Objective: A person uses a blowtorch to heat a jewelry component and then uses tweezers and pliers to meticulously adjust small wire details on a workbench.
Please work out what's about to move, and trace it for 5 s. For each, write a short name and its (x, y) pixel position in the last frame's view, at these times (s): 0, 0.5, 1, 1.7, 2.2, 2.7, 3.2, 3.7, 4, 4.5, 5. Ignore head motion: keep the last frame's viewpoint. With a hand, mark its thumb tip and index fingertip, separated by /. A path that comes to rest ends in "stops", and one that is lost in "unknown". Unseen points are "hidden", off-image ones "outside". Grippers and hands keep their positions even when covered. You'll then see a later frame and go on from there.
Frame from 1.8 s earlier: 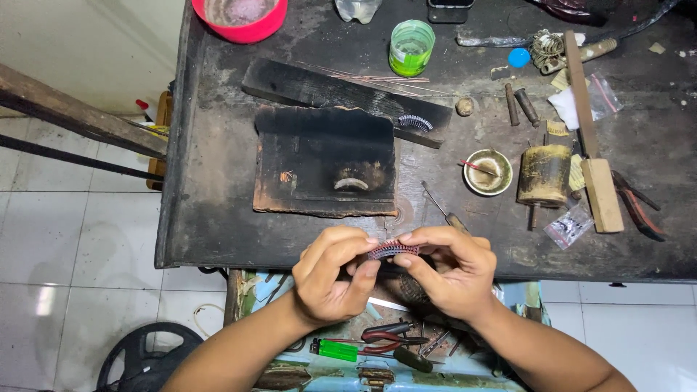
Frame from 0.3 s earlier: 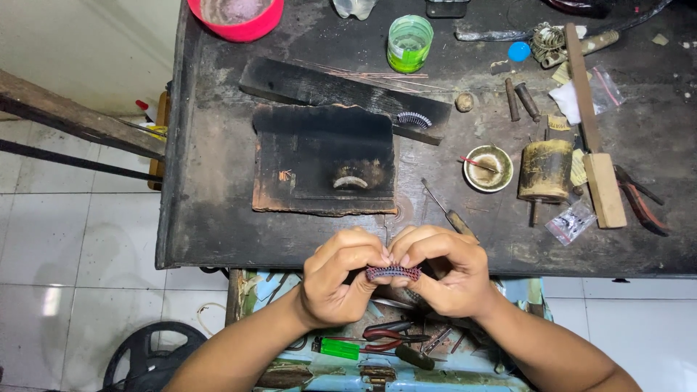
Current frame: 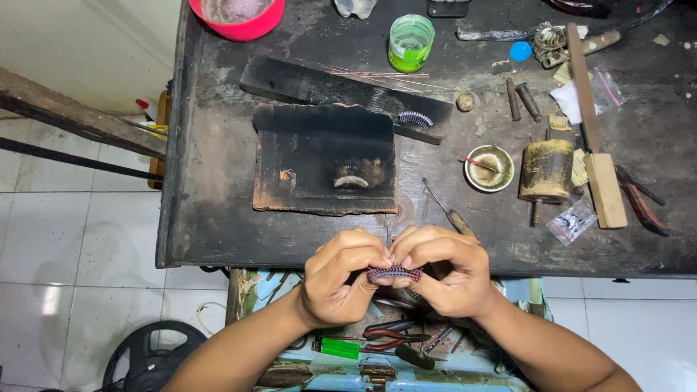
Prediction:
curved red-purple coiled wire jewelry piece: (393, 273) (393, 273) (394, 274) (394, 279) (394, 278) (394, 275) (397, 267) (398, 264) (417, 233) (430, 207) (432, 225)
left hand: (392, 271)/(385, 259) (391, 269)/(386, 261) (392, 270)/(387, 261) (391, 277)/(391, 268) (391, 275)/(390, 268) (391, 273)/(390, 268) (384, 269)/(380, 257) (382, 270)/(379, 258) (365, 266)/(354, 243) (290, 335)/(289, 334) (286, 338)/(290, 323)
right hand: (399, 278)/(410, 267) (398, 279)/(410, 266) (397, 282)/(411, 269) (394, 288)/(406, 270) (396, 287)/(406, 271) (398, 283)/(409, 268) (404, 275)/(426, 263) (406, 268)/(426, 257) (422, 232)/(440, 226) (429, 216)/(446, 196) (432, 237)/(454, 221)

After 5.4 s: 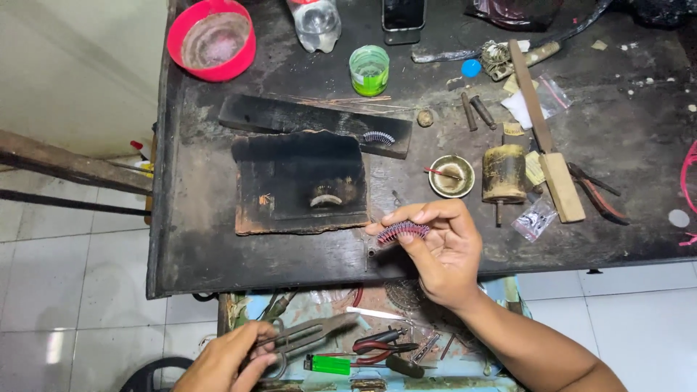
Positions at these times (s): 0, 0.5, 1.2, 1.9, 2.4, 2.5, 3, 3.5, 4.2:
curved red-purple coiled wire jewelry piece: (403, 229) (415, 216) (409, 215) (408, 215) (405, 216) (405, 217) (407, 215) stops
rusty metal shears: (305, 336) (357, 275) (362, 277) (362, 277) (359, 278) stops
left hand: (271, 361)/(274, 339) (351, 310)/(360, 301) (353, 313)/(357, 305) (354, 310)/(359, 304) (354, 311)/(360, 305) (355, 311)/(363, 300) (354, 309)/(366, 297) (355, 310)/(365, 297) (351, 314)/(356, 302)
right hand: (403, 239)/(423, 221) (411, 227)/(431, 206) (404, 223)/(423, 203) (403, 223)/(422, 204) (401, 226)/(420, 206) (399, 225)/(416, 203) (401, 222)/(414, 207) stops

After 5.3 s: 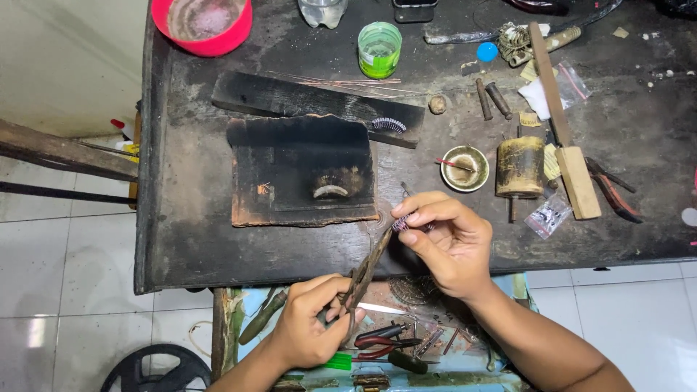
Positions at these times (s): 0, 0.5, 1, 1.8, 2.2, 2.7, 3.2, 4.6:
curved red-purple coiled wire jewelry piece: (409, 222) (418, 224) (422, 212) (415, 210) (412, 211) (410, 209) (408, 207) (413, 210)
right hand: (404, 239)/(415, 223) (403, 241)/(426, 207) (406, 236)/(423, 179) (404, 233)/(414, 196) (401, 233)/(411, 197) (400, 232)/(409, 195) (402, 232)/(407, 189) (404, 226)/(409, 206)

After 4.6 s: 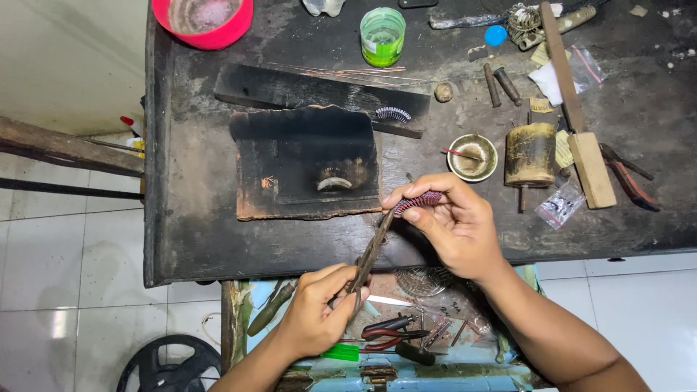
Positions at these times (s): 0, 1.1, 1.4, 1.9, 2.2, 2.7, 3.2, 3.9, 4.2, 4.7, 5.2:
curved red-purple coiled wire jewelry piece: (417, 200) (414, 198) (415, 198) (417, 198) (416, 199) (415, 200) (415, 200) (426, 194) (439, 191) (436, 192) (428, 195)
left hand: (363, 294)/(369, 289) (361, 295)/(367, 291) (362, 294)/(368, 289) (366, 294)/(374, 286) (367, 295)/(372, 288) (362, 295)/(371, 287) (363, 293)/(369, 291) (375, 310)/(372, 282) (361, 293)/(361, 270) (360, 299)/(370, 275) (363, 300)/(373, 274)
right hand: (408, 217)/(413, 196) (407, 218)/(407, 190) (407, 217)/(406, 192) (408, 216)/(409, 192) (407, 218)/(402, 192) (408, 220)/(402, 196) (408, 221)/(402, 196) (422, 211)/(432, 182) (434, 207)/(451, 180) (432, 208)/(441, 176) (423, 215)/(425, 181)

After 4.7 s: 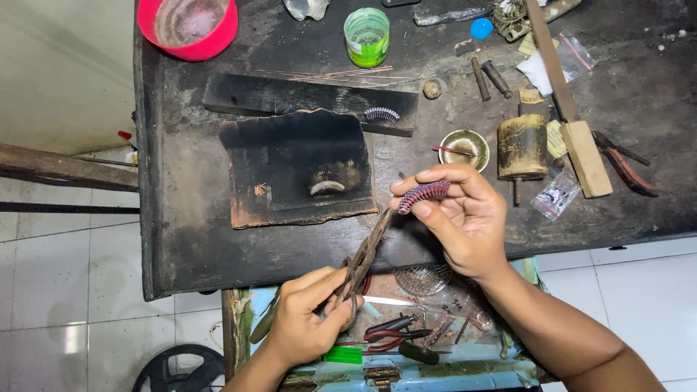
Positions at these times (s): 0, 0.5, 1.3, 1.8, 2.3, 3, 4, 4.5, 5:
curved red-purple coiled wire jewelry piece: (421, 193) (413, 196) (409, 198) (408, 200) (409, 201) (406, 202) (402, 206) stops
right hand: (418, 209)/(424, 177) (410, 216)/(410, 182) (408, 218)/(405, 184) (405, 220)/(403, 190) (406, 220)/(403, 194) (406, 223)/(401, 188) (403, 220)/(393, 191) (401, 223)/(393, 189) (406, 224)/(412, 194)

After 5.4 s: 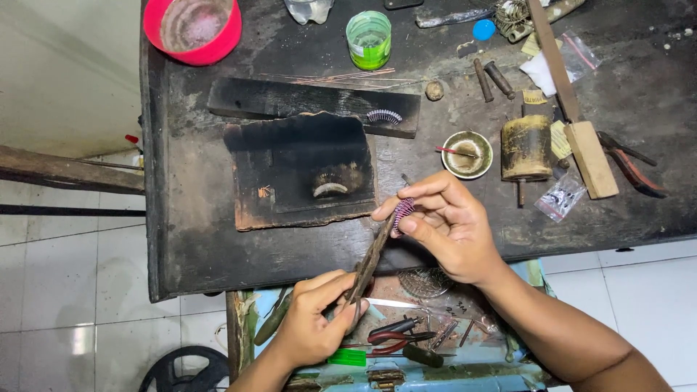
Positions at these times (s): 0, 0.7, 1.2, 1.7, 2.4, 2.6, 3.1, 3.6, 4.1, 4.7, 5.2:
curved red-purple coiled wire jewelry piece: (402, 211) (402, 213) (401, 212) (401, 213) (400, 212) (401, 213) (408, 211) (412, 210) (413, 222) (405, 229) (401, 235)
rusty metal shears: (367, 266) (368, 267) (367, 266) (367, 266) (368, 267) (367, 267) (362, 269) (363, 265) (371, 272) (376, 273) (365, 291)
left hand: (359, 307)/(371, 283) (362, 307)/(374, 280) (361, 309)/(371, 286) (361, 307)/(371, 283) (360, 307)/(373, 281) (359, 307)/(371, 282) (357, 308)/(365, 285) (355, 307)/(363, 280) (354, 312)/(361, 278) (352, 313)/(357, 280) (348, 338)/(372, 302)
right hand: (404, 227)/(408, 198) (404, 227)/(409, 199) (406, 225)/(405, 196) (403, 226)/(403, 197) (404, 227)/(403, 200) (404, 226)/(403, 200) (413, 224)/(422, 190) (418, 224)/(433, 194) (420, 235)/(436, 212) (416, 239)/(428, 217) (412, 242)/(413, 221)

